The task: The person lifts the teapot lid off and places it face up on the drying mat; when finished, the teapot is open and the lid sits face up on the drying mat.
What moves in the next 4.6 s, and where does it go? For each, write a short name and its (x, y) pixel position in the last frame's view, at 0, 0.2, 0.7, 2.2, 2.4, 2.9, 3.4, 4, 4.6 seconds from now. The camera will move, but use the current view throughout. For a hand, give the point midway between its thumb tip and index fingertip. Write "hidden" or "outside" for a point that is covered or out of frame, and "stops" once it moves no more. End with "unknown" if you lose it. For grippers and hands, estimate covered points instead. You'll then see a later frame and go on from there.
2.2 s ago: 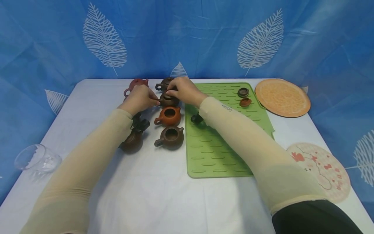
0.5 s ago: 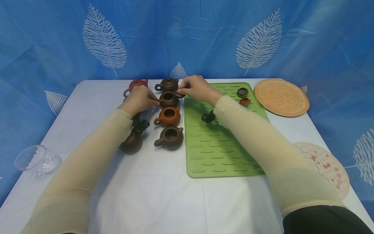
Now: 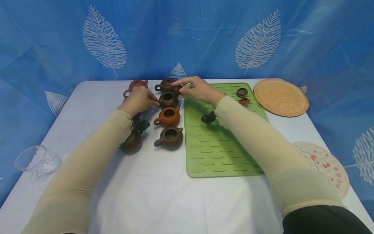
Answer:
dark brown teapot lid: (178, 90) (179, 90) (183, 89) (205, 91) (211, 91) (221, 95) (233, 102) (244, 111) (247, 111)
right hand: (177, 86) (179, 88) (181, 91) (203, 91) (209, 91) (221, 94) (231, 102) (242, 110) (247, 111)

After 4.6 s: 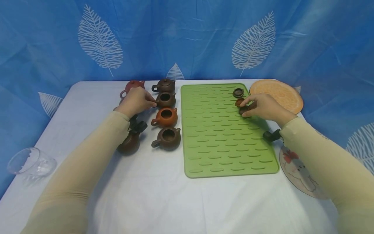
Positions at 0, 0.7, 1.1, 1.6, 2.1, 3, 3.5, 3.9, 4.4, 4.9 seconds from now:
left hand: (155, 104) (155, 104) (155, 104) (155, 104) (156, 104) (155, 104) (155, 104) (152, 99) (152, 90) (154, 85)
right hand: (243, 111) (244, 111) (246, 111) (246, 112) (245, 111) (247, 104) (237, 97) (226, 93) (206, 90) (190, 87)

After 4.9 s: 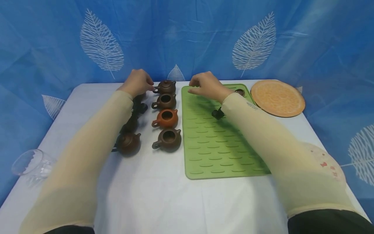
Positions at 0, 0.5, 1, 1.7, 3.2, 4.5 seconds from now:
dark brown teapot lid: (166, 84) (166, 84) (166, 84) (165, 84) (171, 79) (189, 78)
right hand: (190, 88) (175, 86) (169, 85) (165, 81) (171, 76) (184, 78)

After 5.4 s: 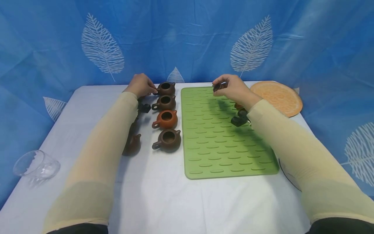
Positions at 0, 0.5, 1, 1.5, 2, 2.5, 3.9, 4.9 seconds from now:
dark brown teapot lid: (218, 88) (239, 103) (249, 117) (249, 124) stops
left hand: (156, 91) (156, 91) (156, 91) (156, 91) (156, 91) (156, 91) (127, 115) (114, 148)
right hand: (214, 89) (235, 104) (246, 117) (246, 127) (248, 125) (250, 121) (188, 115) (134, 133)

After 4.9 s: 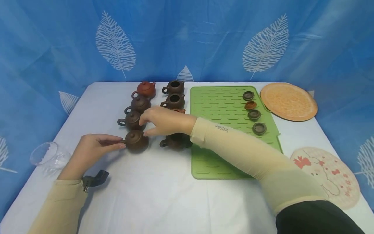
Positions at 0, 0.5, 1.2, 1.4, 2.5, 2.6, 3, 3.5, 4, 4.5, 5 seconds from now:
brown teapot lid: (134, 136) (134, 138) (134, 137) (134, 136) (130, 136) (129, 134) (129, 128) (134, 120) (153, 112) (192, 101) (222, 99)
right hand: (143, 130) (134, 138) (129, 138) (129, 138) (126, 135) (124, 133) (123, 126) (129, 123) (149, 113) (189, 101) (220, 97)

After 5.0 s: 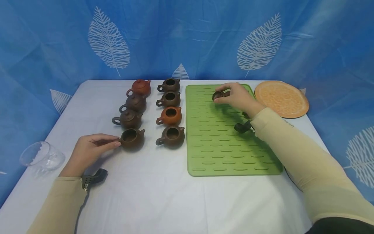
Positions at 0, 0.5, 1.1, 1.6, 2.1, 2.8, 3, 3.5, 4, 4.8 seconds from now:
brown teapot lid: (218, 97) (228, 99) stops
left hand: (119, 143) (119, 144) (120, 144) (120, 143) (119, 143) (118, 140) (115, 134) (114, 120) (118, 119) (117, 118)
right hand: (216, 95) (227, 97) (229, 98) (228, 95) (229, 90) (216, 88) (208, 88) (184, 92) (149, 100) (123, 115)

